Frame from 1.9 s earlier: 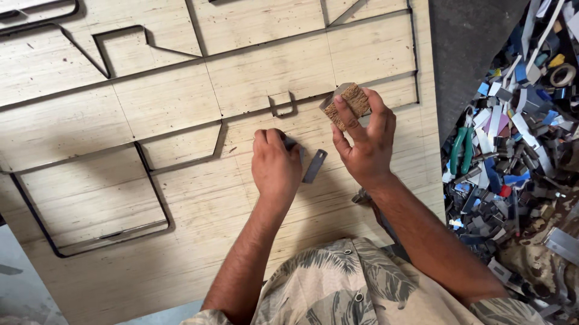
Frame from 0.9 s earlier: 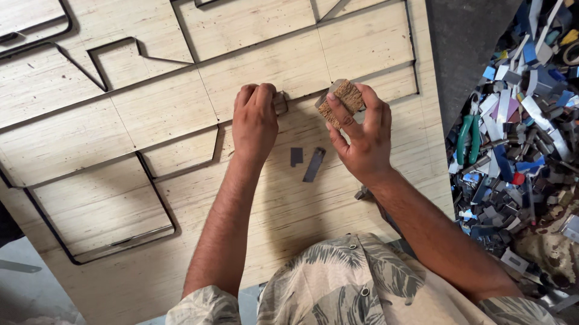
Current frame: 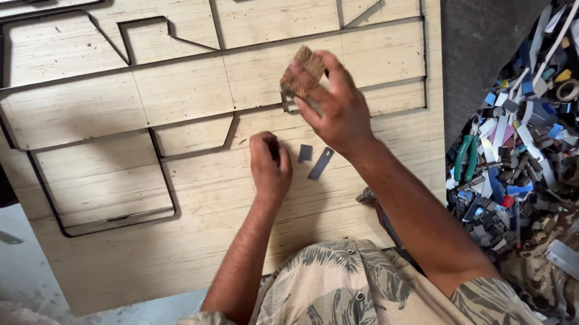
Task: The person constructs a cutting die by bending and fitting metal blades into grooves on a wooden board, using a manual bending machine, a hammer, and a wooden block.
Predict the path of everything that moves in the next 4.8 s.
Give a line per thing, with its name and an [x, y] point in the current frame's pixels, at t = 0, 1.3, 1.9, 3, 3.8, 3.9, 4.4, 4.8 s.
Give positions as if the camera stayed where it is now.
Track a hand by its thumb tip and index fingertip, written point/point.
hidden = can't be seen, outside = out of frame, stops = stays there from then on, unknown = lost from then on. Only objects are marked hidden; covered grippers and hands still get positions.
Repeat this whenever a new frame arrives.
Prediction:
wooden block: [303, 72] [349, 65] [311, 77] [362, 69] [365, 64] [365, 64] [365, 70] [363, 76]
small metal blade piece: hidden hidden hidden [308, 151] [289, 50] outside outside outside
left hand: [278, 145]/[274, 137] [286, 147]/[281, 141] [288, 146]/[283, 141] [311, 160]/[303, 150] [283, 51]/[275, 35] [264, 0]/outside outside outside
right hand: [297, 104]/[290, 68] [329, 76]/[370, 41] [300, 101]/[299, 63] [350, 87]/[366, 52] [351, 84]/[368, 43] [349, 82]/[368, 43] [343, 84]/[370, 54] [341, 90]/[367, 60]

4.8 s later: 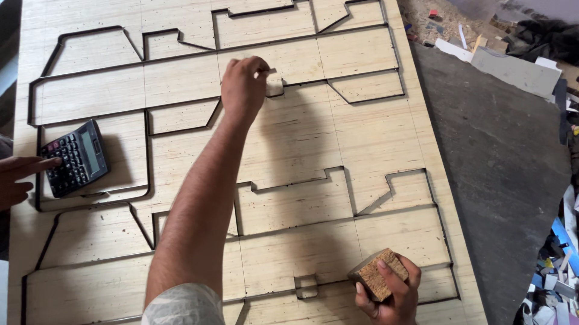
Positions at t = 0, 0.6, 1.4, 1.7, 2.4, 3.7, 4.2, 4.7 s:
wooden block: [380, 274] [380, 275] [380, 274] [365, 249] [276, 45] [343, 72] [337, 79] [332, 85]
small notched metal blade piece: outside outside outside outside outside outside outside [319, 283]
left hand: [265, 69]/[266, 70] [270, 73]/[273, 75] [269, 74]/[275, 75] [264, 85]/[266, 70] outside outside outside [315, 299]/[322, 292]
right hand: [358, 283]/[382, 262] [359, 282]/[383, 263] [360, 282]/[386, 265] [355, 259]/[365, 224] [275, 42]/[284, 18] [334, 78]/[347, 45] unknown

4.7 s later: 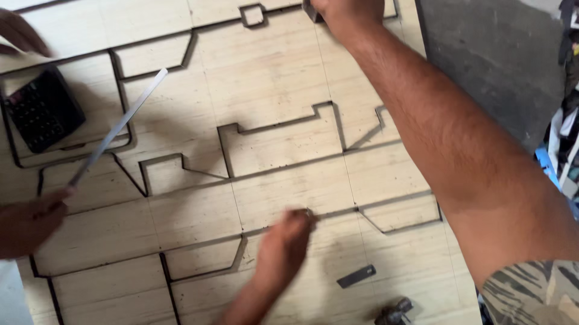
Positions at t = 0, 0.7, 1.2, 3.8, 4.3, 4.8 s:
wooden block: [314, 9] [312, 6] [311, 10] [250, 0] hidden hidden
small notched metal blade piece: [308, 215] [251, 10] [252, 12] hidden hidden hidden
left hand: [306, 230]/[312, 223] [241, 8]/[243, 7] [242, 11]/[241, 11] [257, 82]/[259, 78] [255, 78]/[260, 73] [258, 79]/[262, 70]
right hand: outside/[328, 2] outside outside/[325, 9] [251, 9]/outside unknown

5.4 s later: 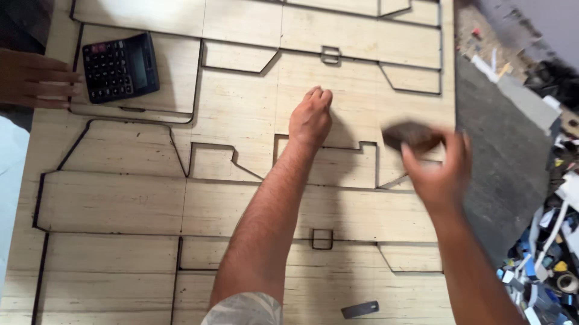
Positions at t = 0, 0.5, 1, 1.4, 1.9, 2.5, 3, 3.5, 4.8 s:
wooden block: [410, 137] [419, 216] stops
left hand: [322, 103]/[327, 101] [333, 109]/[335, 106] outside outside outside outside outside outside outside
right hand: [402, 150]/[427, 134] outside outside outside outside outside outside outside outside

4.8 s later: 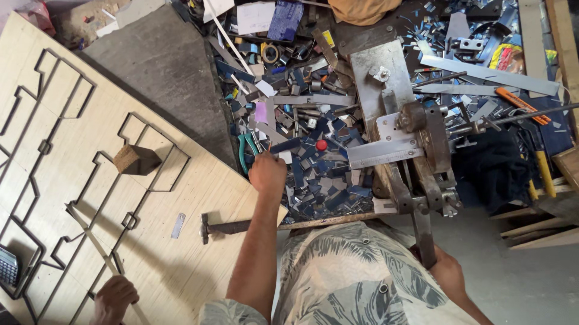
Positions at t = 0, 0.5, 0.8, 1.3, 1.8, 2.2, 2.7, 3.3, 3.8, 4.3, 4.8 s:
long grey steel blade strip: [271, 133] [272, 133] [270, 121] [281, 146] [384, 164] [359, 175] [353, 153] [373, 147] [376, 145] [377, 143] [367, 147]
metal machine lever: [423, 235] [425, 235] [424, 236] [425, 241] hidden hidden hidden [428, 262] [454, 291] [470, 306] [426, 261]
scrap steel strip: [286, 145] [288, 144] [266, 140] [224, 134] [239, 130] stops
left hand: [279, 158]/[273, 160] [279, 158]/[273, 159] [274, 150]/[273, 155] [296, 177]/[298, 178] [365, 206]/[361, 196] [353, 166]/[367, 155] [361, 156]/[362, 138] [393, 165]/[396, 139] [376, 164]/[399, 141] [377, 162]/[403, 139] [339, 168]/[361, 144]
right hand: [409, 260]/[415, 251] [413, 257]/[418, 251] [413, 257]/[419, 246] [430, 263]/[453, 274] [378, 186]/[381, 164] [368, 190]/[365, 177] [406, 227]/[407, 219] [437, 283]/[434, 284] outside/[446, 324] outside [432, 306]/[433, 318]

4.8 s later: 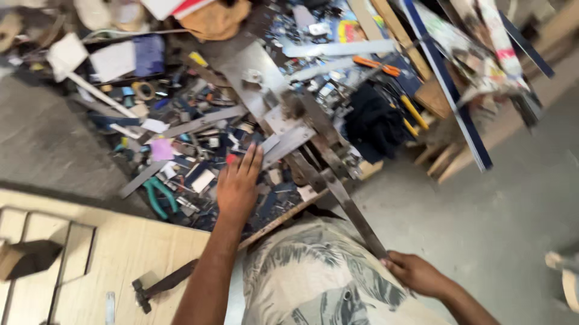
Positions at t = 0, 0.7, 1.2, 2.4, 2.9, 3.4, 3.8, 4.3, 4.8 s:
wooden block: [30, 259] [30, 259] [30, 259] [30, 259] [30, 259] [30, 259] [5, 269] [9, 214] [1, 170]
short metal strip with a hole: [109, 308] [109, 308] [109, 308] [114, 323] [106, 316] [99, 302] outside outside [57, 203]
long grey steel blade strip: [268, 145] [177, 270] outside outside outside outside outside outside outside
metal machine lever: [362, 226] [331, 206] hidden hidden hidden hidden hidden hidden hidden
left hand: [251, 175]/[259, 145] [183, 295]/[174, 290] outside outside outside outside outside outside outside
right hand: [382, 262]/[388, 272] [314, 259]/[326, 246] [286, 319]/[284, 301] [118, 318]/[102, 312] [114, 313]/[108, 306] [100, 294]/[98, 290] outside [4, 216]/outside [90, 234]/[61, 214]

